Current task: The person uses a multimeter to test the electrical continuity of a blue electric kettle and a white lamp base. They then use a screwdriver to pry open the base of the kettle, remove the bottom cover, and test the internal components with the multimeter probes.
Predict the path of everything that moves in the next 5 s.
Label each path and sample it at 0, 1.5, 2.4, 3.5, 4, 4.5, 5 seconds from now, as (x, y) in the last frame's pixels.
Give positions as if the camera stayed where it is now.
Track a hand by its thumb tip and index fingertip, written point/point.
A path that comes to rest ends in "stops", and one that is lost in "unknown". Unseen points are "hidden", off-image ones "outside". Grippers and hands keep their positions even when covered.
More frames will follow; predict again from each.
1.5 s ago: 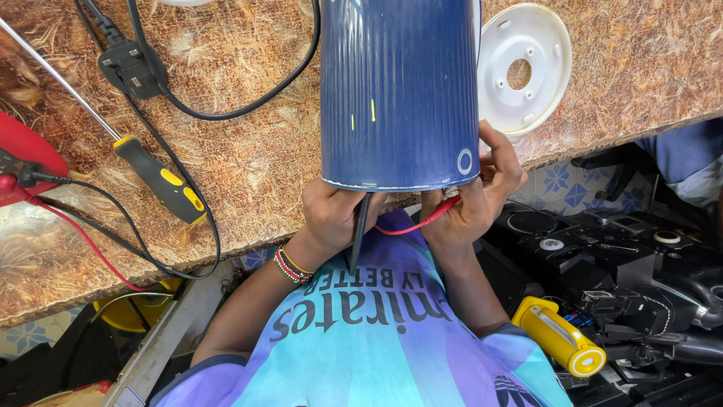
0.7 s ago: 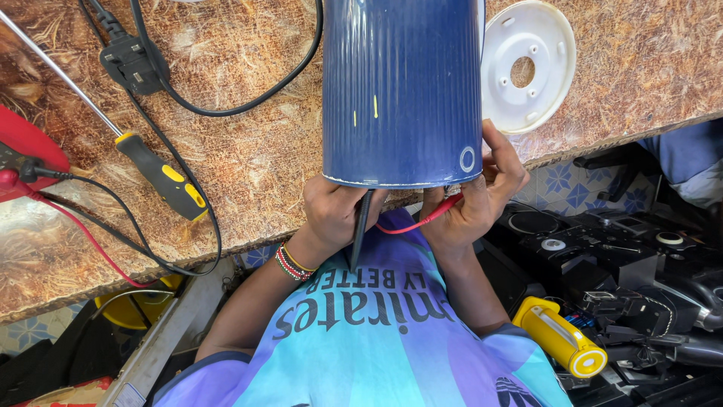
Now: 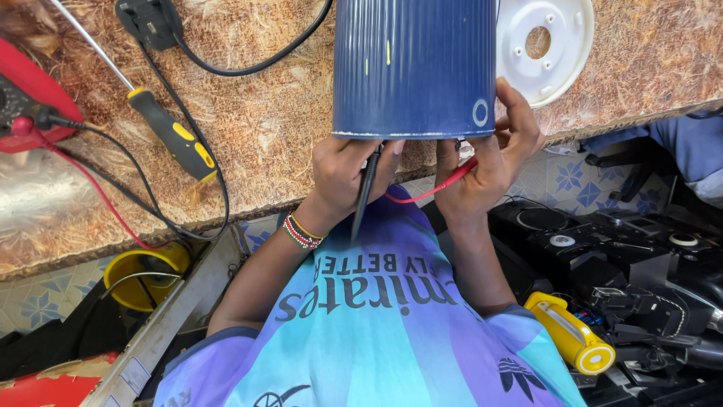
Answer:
red multimeter probe: (458, 175) (490, 221) (480, 187) stops
left hand: (397, 143)/(392, 138) (402, 149)/(392, 152) stops
right hand: (445, 131)/(450, 117) (475, 218)/(469, 179) (455, 169)/(455, 140) stops

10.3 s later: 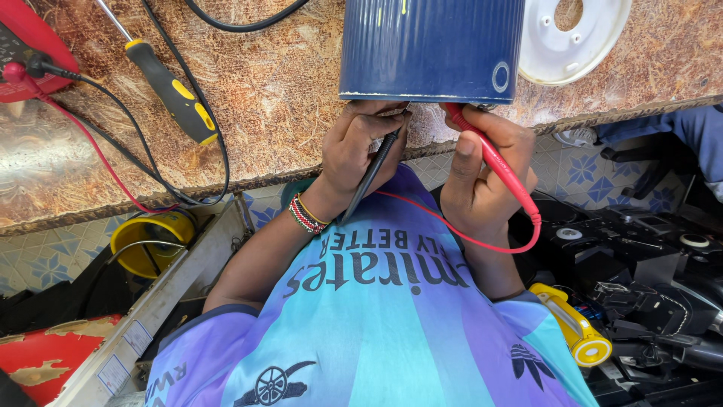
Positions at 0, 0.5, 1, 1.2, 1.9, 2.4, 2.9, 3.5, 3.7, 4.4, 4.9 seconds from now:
red multimeter probe: (495, 161) (491, 160) (471, 172) stops
right hand: (466, 138)/(468, 112) (463, 135)/(465, 114) (452, 147)/(457, 127) (452, 146)/(462, 132) (459, 145)/(469, 129) (456, 134)/(463, 120) (448, 138)/(458, 126) (446, 137)/(456, 122) (445, 138)/(454, 122) (450, 136)/(460, 121) (451, 136)/(459, 123)

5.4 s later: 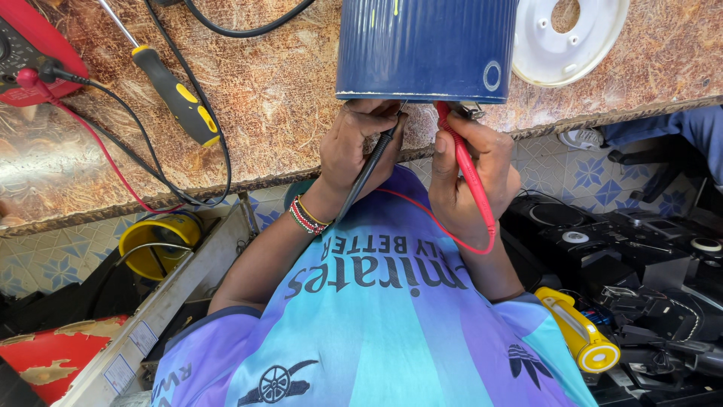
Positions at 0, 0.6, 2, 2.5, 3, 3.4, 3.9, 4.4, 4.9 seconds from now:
red multimeter probe: (468, 166) (466, 168) (461, 169) (461, 167) (464, 169) (461, 166) (464, 190) (482, 195) (479, 195)
black multimeter probe: (368, 167) (369, 166) (368, 166) (368, 166) (370, 167) (369, 164) (370, 167) (378, 164) (370, 149)
left hand: (400, 122)/(390, 123) (400, 121)/(390, 122) (399, 122)/(390, 124) (395, 121)/(389, 123) (407, 126)/(394, 125) (400, 120)/(396, 118) (407, 123)/(398, 122) (422, 123)/(408, 121) (413, 117)/(396, 111)
right hand: (449, 140)/(458, 125) (447, 139)/(456, 127) (440, 139)/(449, 127) (441, 137)/(449, 124) (451, 151)/(465, 129) (441, 141)/(453, 122) (454, 172)/(466, 162) (463, 164)/(483, 152) (463, 166)/(474, 155)

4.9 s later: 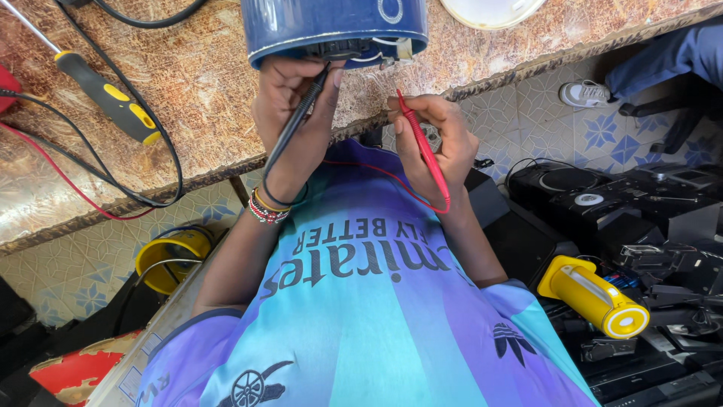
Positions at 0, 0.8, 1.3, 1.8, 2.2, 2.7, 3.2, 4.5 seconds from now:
red multimeter probe: (424, 147) (414, 145) (397, 134) (421, 140) (408, 171) (393, 142) (374, 112) (377, 111)
black multimeter probe: (298, 115) (314, 92) (316, 142) (328, 149) (339, 112) (334, 107) stops
left hand: (339, 74)/(316, 69) (362, 67)/(355, 60) (369, 125)/(353, 107) (340, 147)/(360, 130) (351, 115)/(359, 97) (346, 109)/(354, 91) stops
right hand: (400, 118)/(410, 104) (390, 115)/(406, 110) (364, 128)/(364, 103) (386, 137)/(397, 100) (396, 174)/(372, 154) (368, 130)/(360, 119) (353, 92)/(350, 86) (357, 85)/(349, 79)

